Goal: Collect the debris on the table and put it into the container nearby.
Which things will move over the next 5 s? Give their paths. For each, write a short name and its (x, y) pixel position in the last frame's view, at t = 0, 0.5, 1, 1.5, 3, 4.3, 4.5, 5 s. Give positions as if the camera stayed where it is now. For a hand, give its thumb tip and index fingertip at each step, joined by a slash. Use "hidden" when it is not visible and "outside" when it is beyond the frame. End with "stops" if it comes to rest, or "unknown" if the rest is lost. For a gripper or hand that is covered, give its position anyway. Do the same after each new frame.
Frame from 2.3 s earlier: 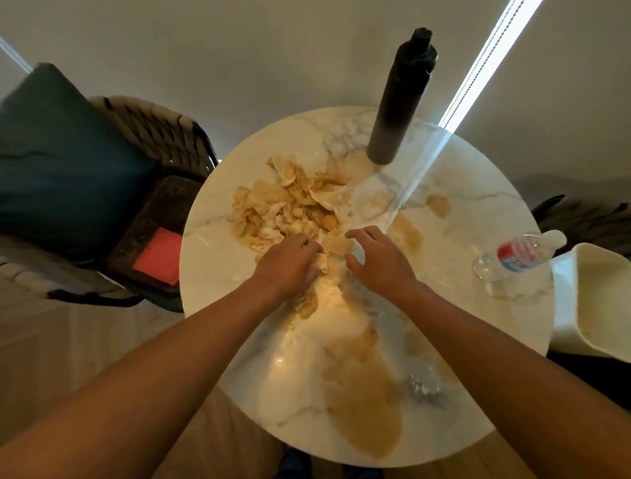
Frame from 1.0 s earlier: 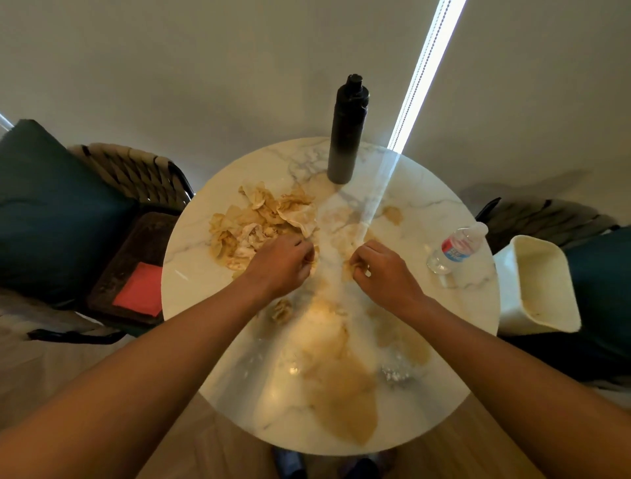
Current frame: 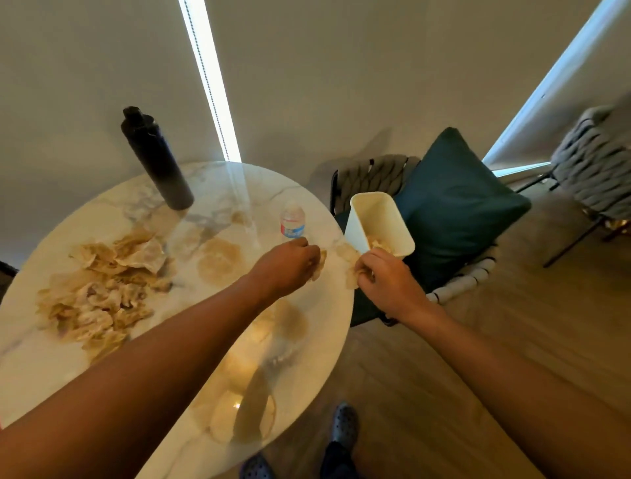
soggy tissue scrap: (319, 263) (374, 237) (388, 207) (381, 214) hidden hidden hidden hidden
thin wet tissue piece: (348, 260) (404, 244) (398, 221) (394, 220) hidden hidden hidden hidden
small brown tissue scrap: hidden hidden hidden hidden hidden (136, 304) (144, 294) (217, 268)
small brown tissue wad: (160, 283) (160, 283) (160, 283) (160, 283) (160, 283) (164, 285) (174, 282) (245, 268)
left hand: (316, 264)/(315, 259) (373, 232)/(373, 232) (385, 204)/(384, 200) (380, 212)/(374, 212) (162, 300)/(162, 300) (126, 313)/(129, 307) (135, 303)/(138, 299) (210, 273)/(210, 266)
right hand: (359, 271)/(358, 273) (412, 245)/(410, 247) (405, 221)/(401, 218) (393, 220)/(390, 213) (204, 281)/(200, 271) (169, 285)/(159, 285) (180, 284)/(170, 282) (250, 274)/(242, 269)

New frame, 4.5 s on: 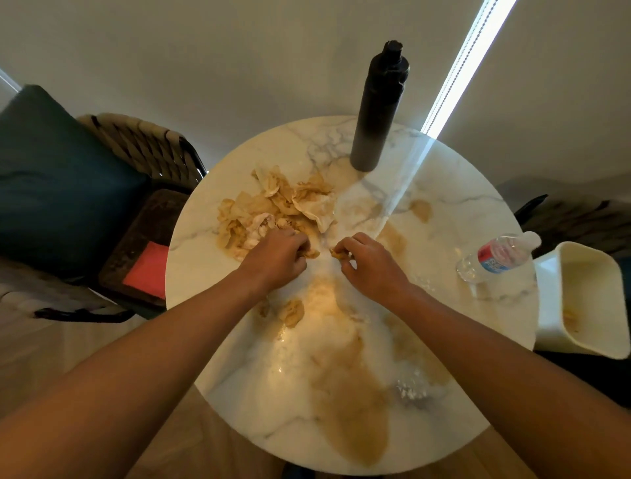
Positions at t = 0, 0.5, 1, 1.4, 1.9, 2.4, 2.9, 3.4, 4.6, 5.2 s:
small brown tissue scrap: (311, 254) (404, 272) (564, 328) outside outside hidden hidden hidden hidden hidden
small brown tissue wad: (339, 254) (430, 287) (584, 345) outside outside hidden hidden hidden hidden hidden
soaked brown tissue strip: hidden (258, 282) (258, 282) (258, 282) (258, 282) (258, 282) (258, 282) (258, 282) (266, 280) (304, 274)
soggy brown tissue clump: (292, 312) (292, 312) (292, 312) (292, 312) (292, 312) (292, 312) (292, 312) hidden (289, 311) (338, 286)
left hand: (300, 259)/(303, 255) (395, 275)/(396, 266) (561, 327)/(560, 316) outside outside (617, 314)/(619, 295) (505, 320)/(506, 301) (334, 309)/(336, 292) (255, 280)/(265, 274) (299, 261)/(308, 254)
right hand: (347, 262)/(338, 254) (438, 299)/(431, 288) (586, 352)/(585, 340) outside outside outside (527, 324)/(526, 308) (376, 322)/(373, 306) (294, 312)/(292, 309) (347, 291)/(345, 290)

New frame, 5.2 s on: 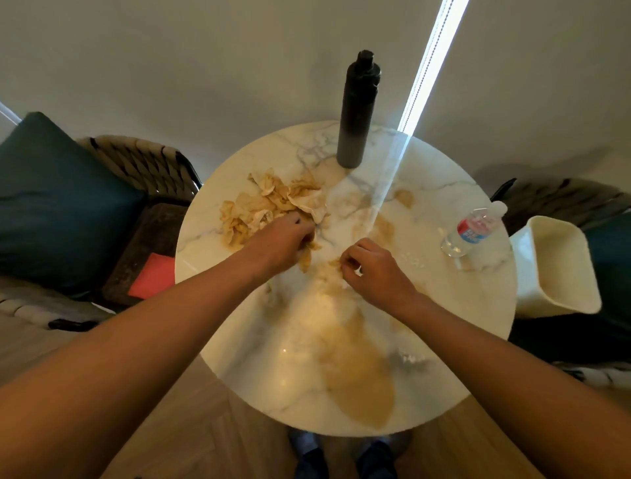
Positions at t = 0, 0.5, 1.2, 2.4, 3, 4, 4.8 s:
soaked brown tissue strip: (307, 256) (429, 263) (572, 279) (593, 263) hidden hidden hidden
soggy brown tissue clump: (337, 265) (476, 273) outside outside hidden hidden hidden
pale crumpled tissue piece: (261, 247) (261, 247) (261, 247) (261, 247) (261, 247) (277, 260) (279, 261)
left hand: (301, 245)/(308, 238) (438, 247)/(441, 244) (592, 266)/(585, 259) (600, 263)/(600, 249) (508, 266)/(508, 254) (279, 265)/(277, 254) (264, 255)/(268, 244)
right hand: (346, 267)/(344, 266) (471, 275)/(473, 274) (628, 303)/(625, 301) (614, 274)/(611, 264) (533, 268)/(532, 257) (328, 245)/(327, 234) (284, 237)/(282, 226)

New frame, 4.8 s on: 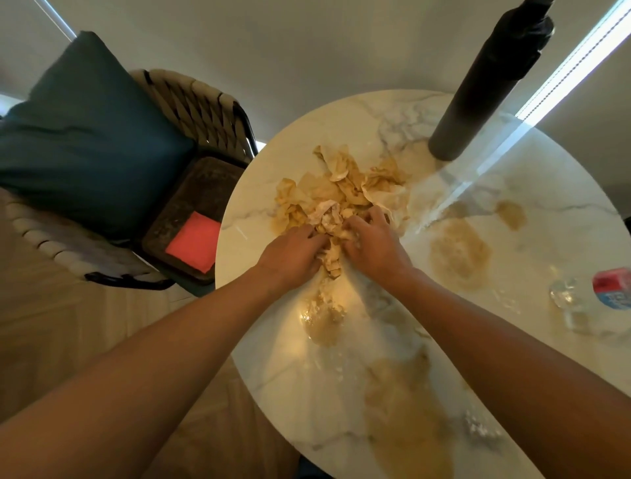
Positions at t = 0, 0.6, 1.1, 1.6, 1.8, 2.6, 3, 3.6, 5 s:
pale crumpled tissue piece: (330, 259) (343, 258) (450, 291) outside outside outside outside hidden hidden
crumpled stained tissue wad: (346, 233) (377, 242) (460, 284) (608, 356) outside outside outside hidden hidden
left hand: (319, 256)/(325, 243) (326, 255)/(327, 253) (414, 268)/(423, 257) (580, 331)/(576, 318) outside/(630, 344) outside outside outside (332, 272)/(334, 258)
right hand: (347, 241)/(346, 225) (379, 249)/(379, 240) (471, 297)/(472, 285) outside outside outside outside outside (397, 273)/(394, 255)

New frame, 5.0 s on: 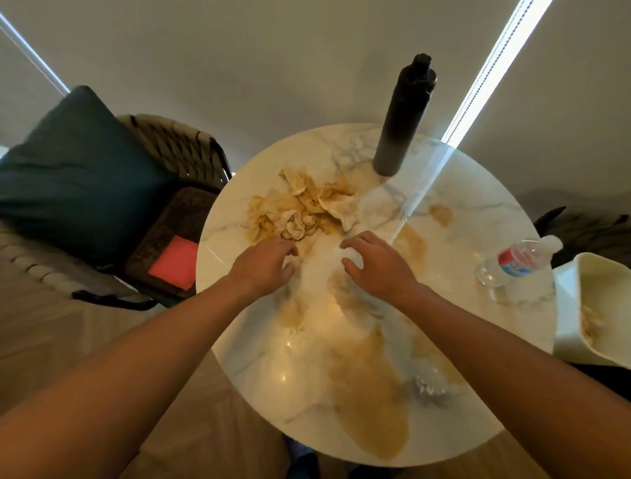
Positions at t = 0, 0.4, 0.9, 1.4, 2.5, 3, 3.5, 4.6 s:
large wet crumpled tissue: (291, 225) (291, 225) (297, 229) (305, 234) (363, 278) (351, 282) (351, 279) (540, 319)
left hand: (293, 264)/(295, 254) (289, 232)/(290, 214) (287, 222)/(291, 214) (290, 226)/(293, 221) (340, 263)/(343, 258) (346, 295)/(340, 274) (325, 274)/(323, 271) (513, 305)/(517, 306)
right hand: (344, 259)/(342, 246) (312, 240)/(313, 220) (316, 228)/(308, 217) (328, 231)/(321, 222) (395, 281)/(389, 272) (362, 289)/(355, 268) (377, 286)/(374, 278) (591, 363)/(592, 354)

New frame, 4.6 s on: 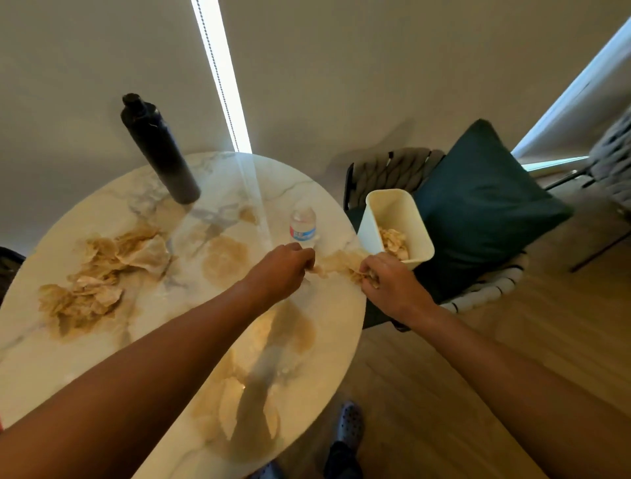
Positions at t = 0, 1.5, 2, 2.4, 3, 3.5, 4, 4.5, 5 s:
large wet crumpled tissue: (338, 263) (396, 234) (395, 238) (395, 238) (395, 238) (395, 238) hidden hidden hidden
brown crumpled tissue: (61, 306) (61, 306) (61, 306) (61, 306) (61, 306) (61, 306) (61, 306) (76, 299) (74, 308)
left hand: (302, 266)/(307, 265) (399, 211)/(403, 199) (394, 235)/(392, 225) (352, 262)/(351, 249) (229, 296)/(228, 282) (124, 338)/(124, 323) (64, 337)/(65, 323) (66, 315)/(69, 295) (50, 316)/(56, 305)
right hand: (365, 280)/(362, 273) (414, 235)/(411, 223) (408, 242)/(405, 231) (367, 263)/(366, 249) (259, 286)/(255, 270) (165, 314)/(161, 299) (108, 317)/(104, 302) (99, 310)/(93, 291) (110, 299)/(101, 294)

